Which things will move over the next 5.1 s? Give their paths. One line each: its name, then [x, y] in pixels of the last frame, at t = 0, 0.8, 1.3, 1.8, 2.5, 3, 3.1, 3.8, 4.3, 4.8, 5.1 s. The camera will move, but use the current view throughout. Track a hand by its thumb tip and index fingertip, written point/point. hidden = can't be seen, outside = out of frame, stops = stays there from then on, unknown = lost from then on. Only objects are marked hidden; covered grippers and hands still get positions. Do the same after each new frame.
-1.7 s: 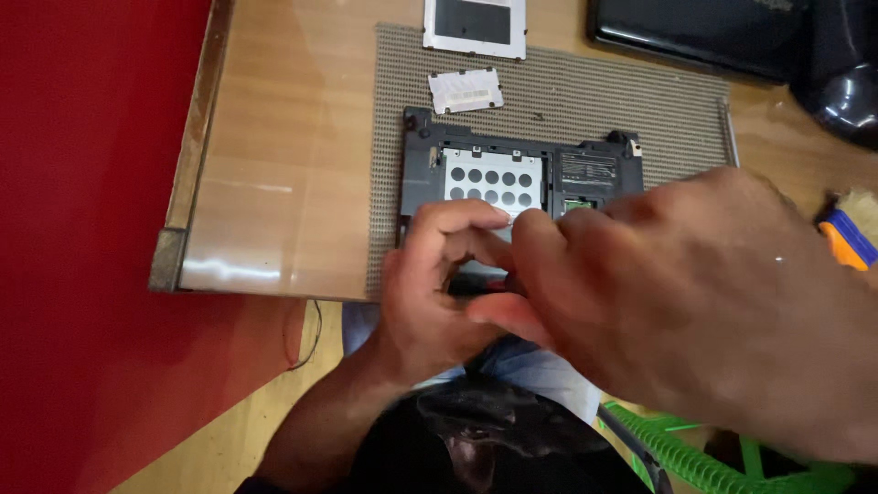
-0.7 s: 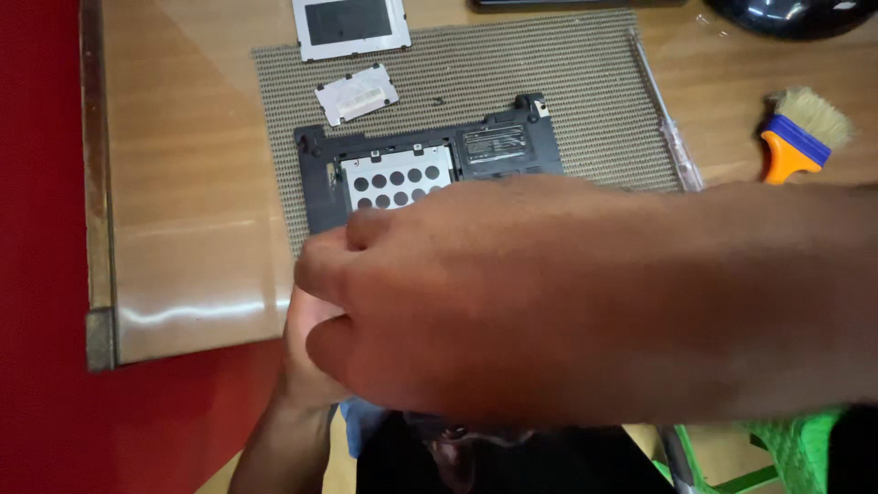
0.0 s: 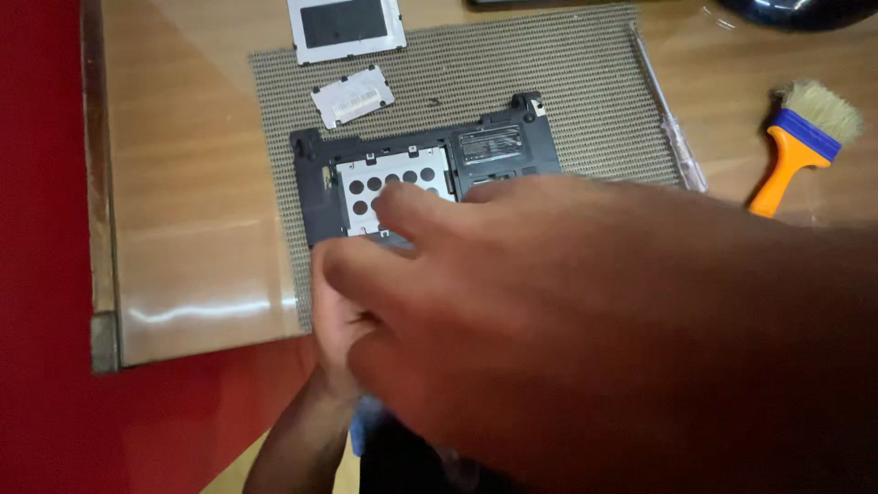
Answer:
left hand: [382, 286]/[374, 282] [425, 247]/[472, 246] [455, 278]/[457, 322] [428, 300]/[416, 268] [390, 304]/[386, 267] [387, 318]/[394, 263] [400, 304]/[396, 284] [398, 304]/[377, 232] [405, 302]/[376, 236] [414, 311]/[362, 234] [414, 308]/[371, 237]
right hand: [424, 359]/[372, 329] [420, 387]/[357, 362] [404, 268]/[408, 256] [440, 282]/[428, 272] [476, 309]/[392, 300] [430, 303]/[427, 296] [425, 324]/[387, 288] [479, 310]/[414, 339] [452, 336]/[395, 324] [493, 323]/[398, 324] [436, 325]/[426, 290]

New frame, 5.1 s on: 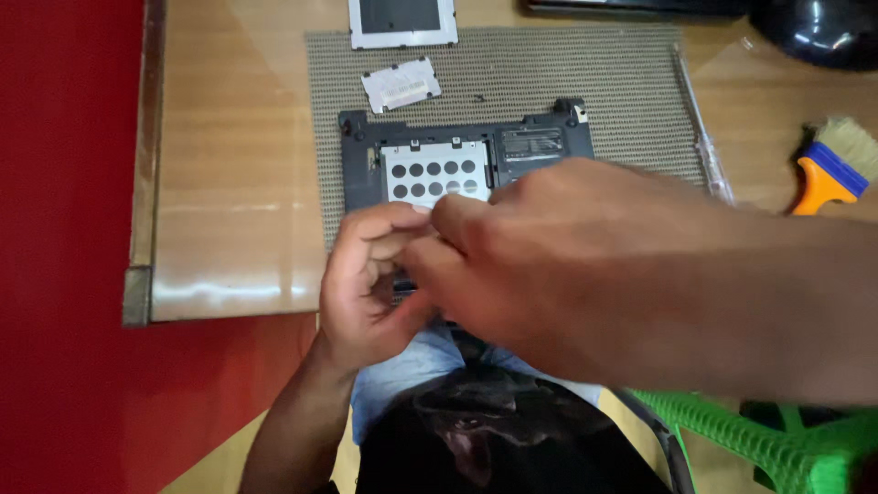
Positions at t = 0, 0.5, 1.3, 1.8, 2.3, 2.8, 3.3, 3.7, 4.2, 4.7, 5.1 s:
red screwdriver with worn brown handle: hidden hidden [741, 87] [617, 37] [602, 58] [596, 57] [610, 53] [606, 56] [583, 80] [590, 76] [666, 50]
left hand: [446, 287]/[410, 215] [359, 230]/[349, 195] [298, 75]/[290, 38] [362, 61]/[363, 38] [385, 75]/[382, 53] [392, 74]/[386, 56] [407, 80]/[404, 65] [434, 109]/[437, 81] [398, 115]/[423, 104] [389, 111]/[418, 102] [393, 108]/[424, 106]
right hand: [475, 300]/[467, 266] [509, 290]/[484, 287] [794, 92]/[822, 60] [644, 22]/[660, 1] [624, 47]/[638, 27] [618, 49]/[633, 25] [650, 36]/[659, 16] [649, 41]/[657, 21] [610, 74]/[621, 49] [622, 67]/[635, 45] [718, 29]/[731, 10]

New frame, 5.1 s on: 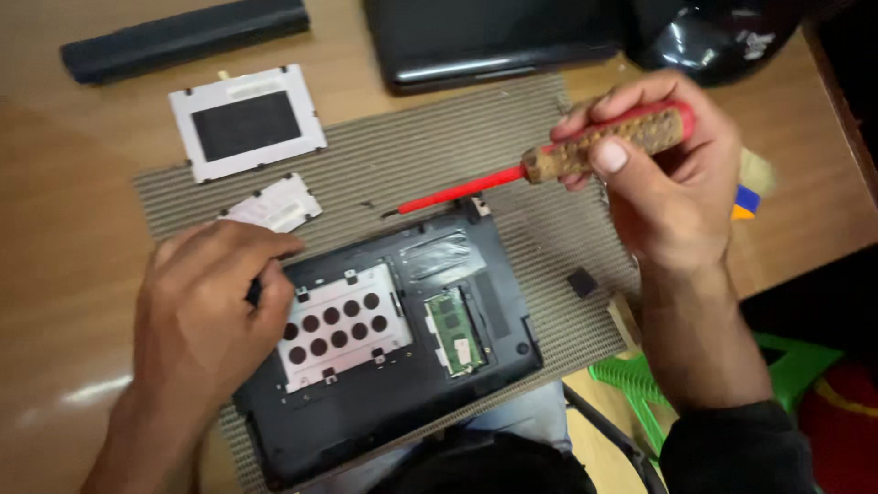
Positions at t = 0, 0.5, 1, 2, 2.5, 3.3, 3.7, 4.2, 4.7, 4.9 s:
red screwdriver with worn brown handle: [549, 163] [670, 226] [705, 291] [680, 326] [678, 330] [673, 328] [672, 326] [671, 328] [679, 338] [685, 347]
left hand: [261, 267]/[300, 253] [355, 300]/[369, 289] [536, 400]/[534, 376] [524, 382]/[525, 377] [517, 386]/[523, 376] [515, 380]/[522, 376] [516, 383]/[522, 376] [528, 374]/[537, 379] [512, 387]/[535, 371] [514, 389]/[534, 372]
right hand: [596, 146]/[604, 114] [718, 216]/[726, 180] [763, 288]/[763, 255] [730, 330]/[730, 295] [733, 332]/[732, 295] [730, 329]/[724, 294] [727, 325]/[724, 291] [729, 332]/[728, 296] [744, 341]/[746, 307] [736, 355]/[746, 321]

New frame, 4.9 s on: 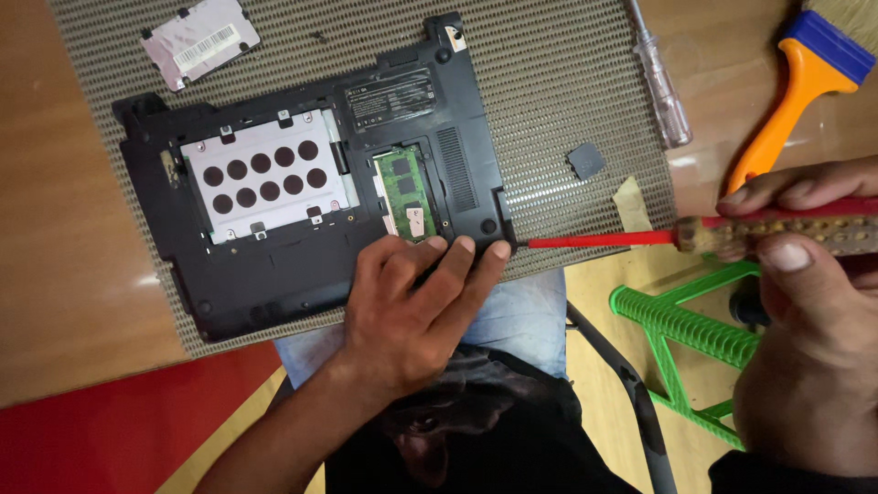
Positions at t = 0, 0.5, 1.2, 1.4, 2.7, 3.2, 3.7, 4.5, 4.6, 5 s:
left hand: [474, 268]/[500, 250] [472, 253]/[500, 248] [476, 245]/[495, 249] [474, 248]/[495, 248] [474, 259]/[492, 247] [476, 261]/[493, 246] [489, 259]/[497, 252] [481, 260]/[508, 250] [480, 265]/[509, 252] [498, 258]/[506, 256]
right hand: [771, 244]/[800, 205] [785, 245]/[810, 202] [748, 248]/[780, 215] [754, 248]/[779, 213] [806, 237]/[819, 190] [798, 236]/[812, 188] [788, 228]/[805, 186] [794, 241]/[821, 198] [798, 243]/[825, 199] [789, 259]/[828, 214]

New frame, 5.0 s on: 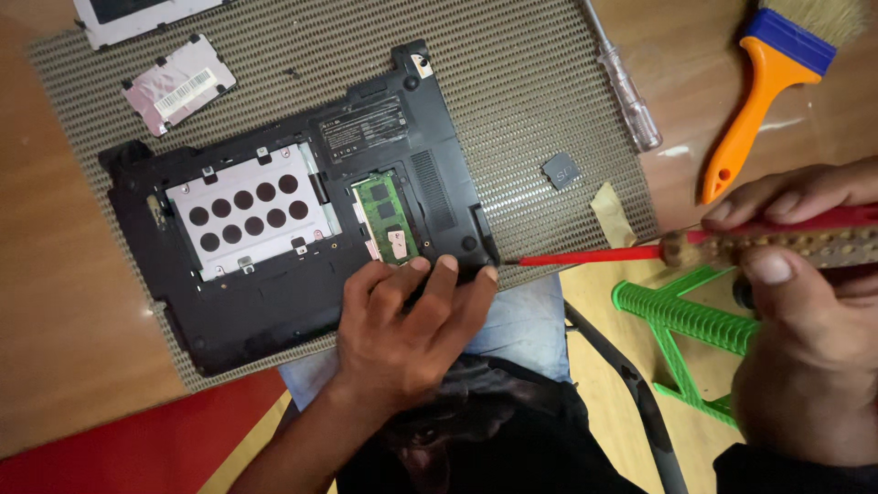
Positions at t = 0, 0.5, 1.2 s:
red screwdriver with worn brown handle: [690, 248] [676, 249] [645, 234]
left hand: [481, 273]/[487, 272] [477, 276]/[480, 279] [466, 286]/[477, 267]
right hand: [762, 255]/[794, 209] [739, 256]/[772, 214] [720, 250]/[700, 233]

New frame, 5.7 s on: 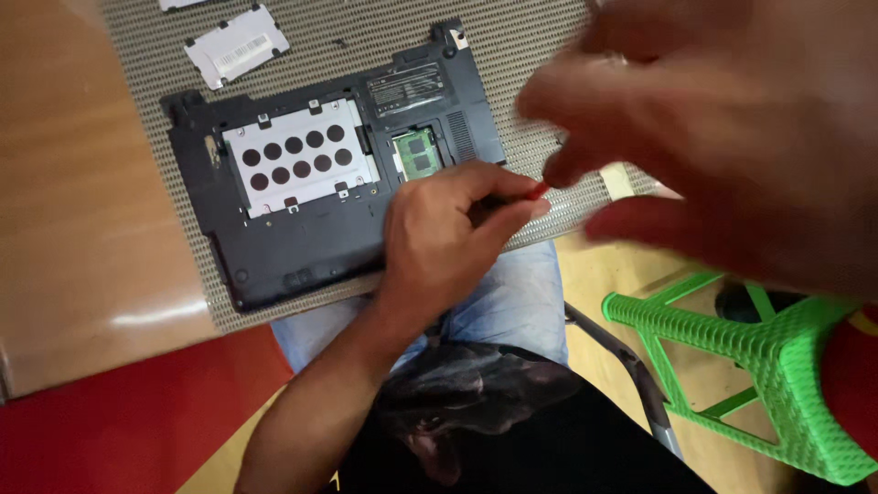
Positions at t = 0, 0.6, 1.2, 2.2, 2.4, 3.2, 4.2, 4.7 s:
left hand: [542, 202]/[525, 191] [542, 212]/[536, 199] [543, 213]/[521, 200] [564, 201]/[540, 192] [556, 203]/[524, 202] [550, 215]/[519, 206] [549, 218]/[516, 198] [544, 219]/[513, 189]

